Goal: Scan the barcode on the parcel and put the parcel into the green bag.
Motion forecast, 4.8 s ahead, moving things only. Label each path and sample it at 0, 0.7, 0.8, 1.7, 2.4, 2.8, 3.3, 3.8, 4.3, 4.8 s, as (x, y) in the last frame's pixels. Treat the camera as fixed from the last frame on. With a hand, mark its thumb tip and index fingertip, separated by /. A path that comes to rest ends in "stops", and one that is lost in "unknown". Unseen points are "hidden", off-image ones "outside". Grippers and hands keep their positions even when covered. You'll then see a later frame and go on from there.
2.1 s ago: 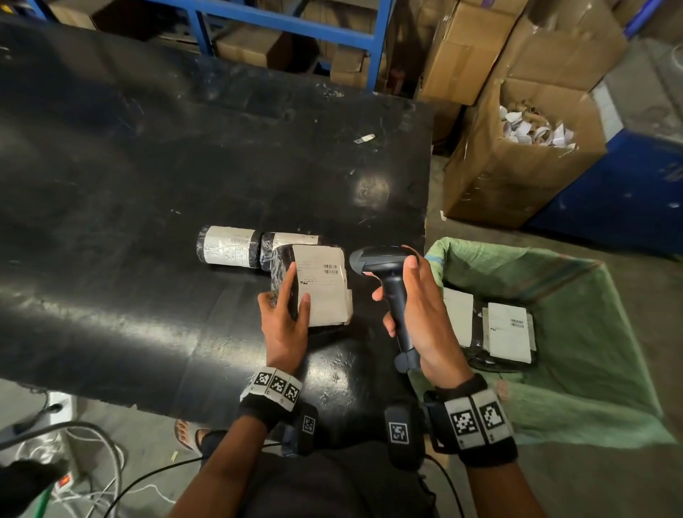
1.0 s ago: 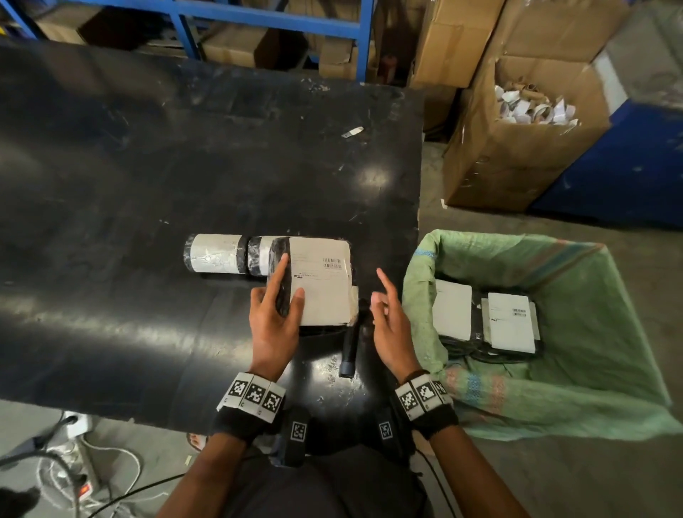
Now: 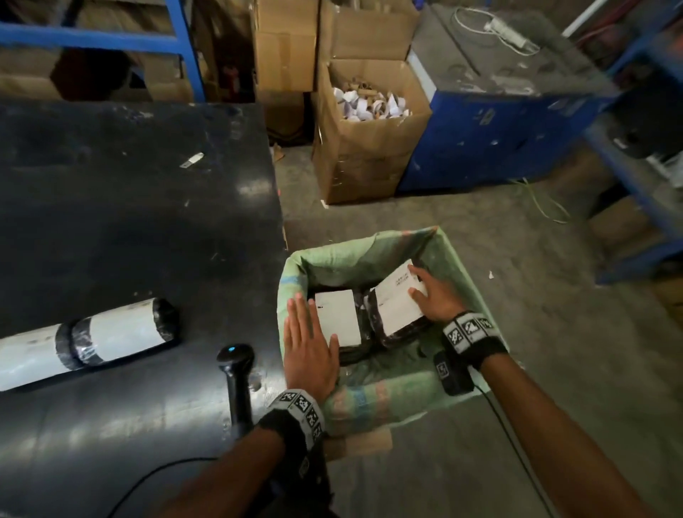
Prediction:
black handheld barcode scanner: (238, 382) (238, 382) (238, 382) (238, 379) (166, 369) (144, 391) (157, 408) (203, 412) (190, 398) (190, 398)
cylindrical black parcel with white label: (30, 358) (30, 358) (30, 358) (41, 354) outside (81, 375) (83, 388) (92, 416) (161, 397) (313, 338)
left hand: (334, 332)/(310, 302) (333, 337)/(312, 300) (328, 332)/(311, 296) (18, 395)/(10, 330) (19, 431)/outside (101, 414)/(32, 380) (104, 429)/(34, 395) (109, 457)/(38, 424) (162, 444)/(120, 385) (283, 378)/(258, 319)
right hand: (410, 291)/(409, 268) (402, 307)/(401, 284) (398, 296)/(399, 283) (217, 369)/(242, 339) (161, 337)/(150, 319) (147, 346)/(125, 326) (151, 369)/(143, 344) (202, 378)/(217, 362) (199, 423)/(201, 339) (336, 364)/(330, 305)

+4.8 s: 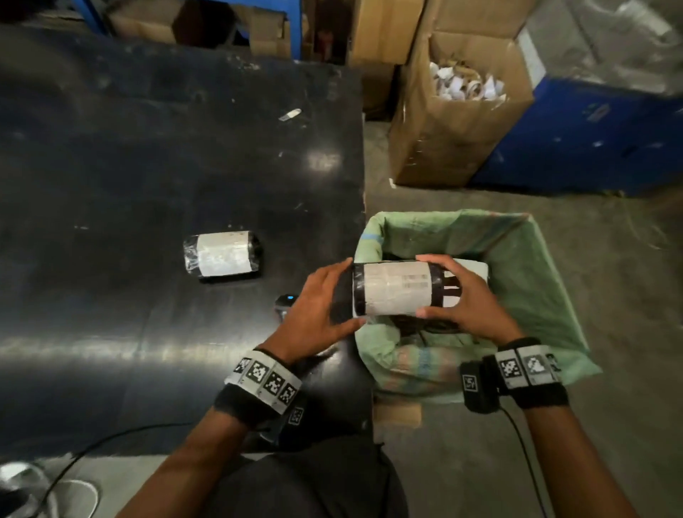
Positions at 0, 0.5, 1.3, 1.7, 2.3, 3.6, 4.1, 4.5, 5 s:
black handheld barcode scanner: (285, 308) (285, 308) (285, 308) (280, 321) (296, 313) (312, 321) (307, 327) stops
cylindrical black parcel with white label: (398, 288) (416, 254) (411, 260) stops
cylindrical black parcel with white label: (223, 254) (223, 254) (223, 254) (223, 254) (226, 267) (234, 288) (269, 295) (349, 297) (478, 277)
left hand: (364, 317)/(348, 261) (391, 306)/(377, 269) (222, 257)/(206, 223) (198, 271)/(186, 221) (223, 296)/(204, 261) (233, 323)/(205, 286) (260, 328)/(235, 287) (332, 324)/(324, 273) (406, 297)/(385, 260)
right hand: (416, 316)/(418, 262) (433, 275)/(432, 241) (342, 260)/(356, 237) (283, 306)/(304, 293) (298, 293)/(299, 279) (302, 286)/(320, 287) (305, 319)/(325, 260) (369, 330)/(375, 268) (499, 300)/(492, 258)

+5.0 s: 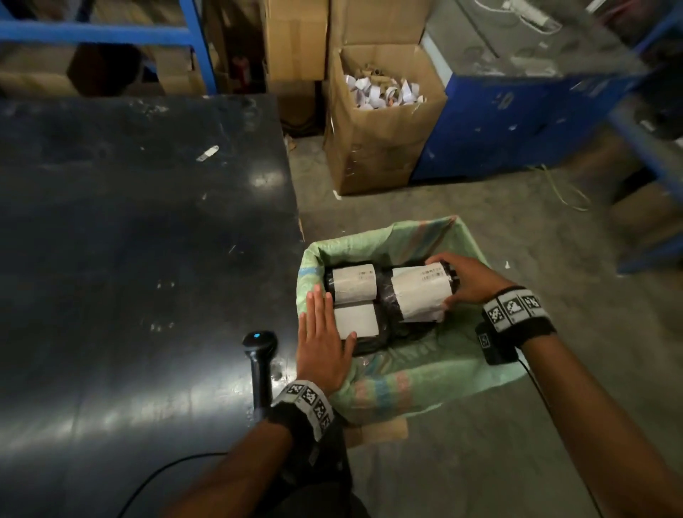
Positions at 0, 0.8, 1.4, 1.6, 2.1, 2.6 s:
black handheld barcode scanner: (260, 368) (260, 368) (262, 367) (263, 367) (242, 265) (238, 252)
cylindrical black parcel with white label: (422, 287) (411, 273) stops
left hand: (353, 329)/(325, 294) (337, 328)/(324, 298) (162, 380)/(148, 355) stops
right hand: (443, 310)/(429, 268) (407, 272)/(415, 234) (251, 347)/(272, 325) (255, 347)/(262, 328) (227, 244)/(238, 234) (221, 234)/(247, 232)

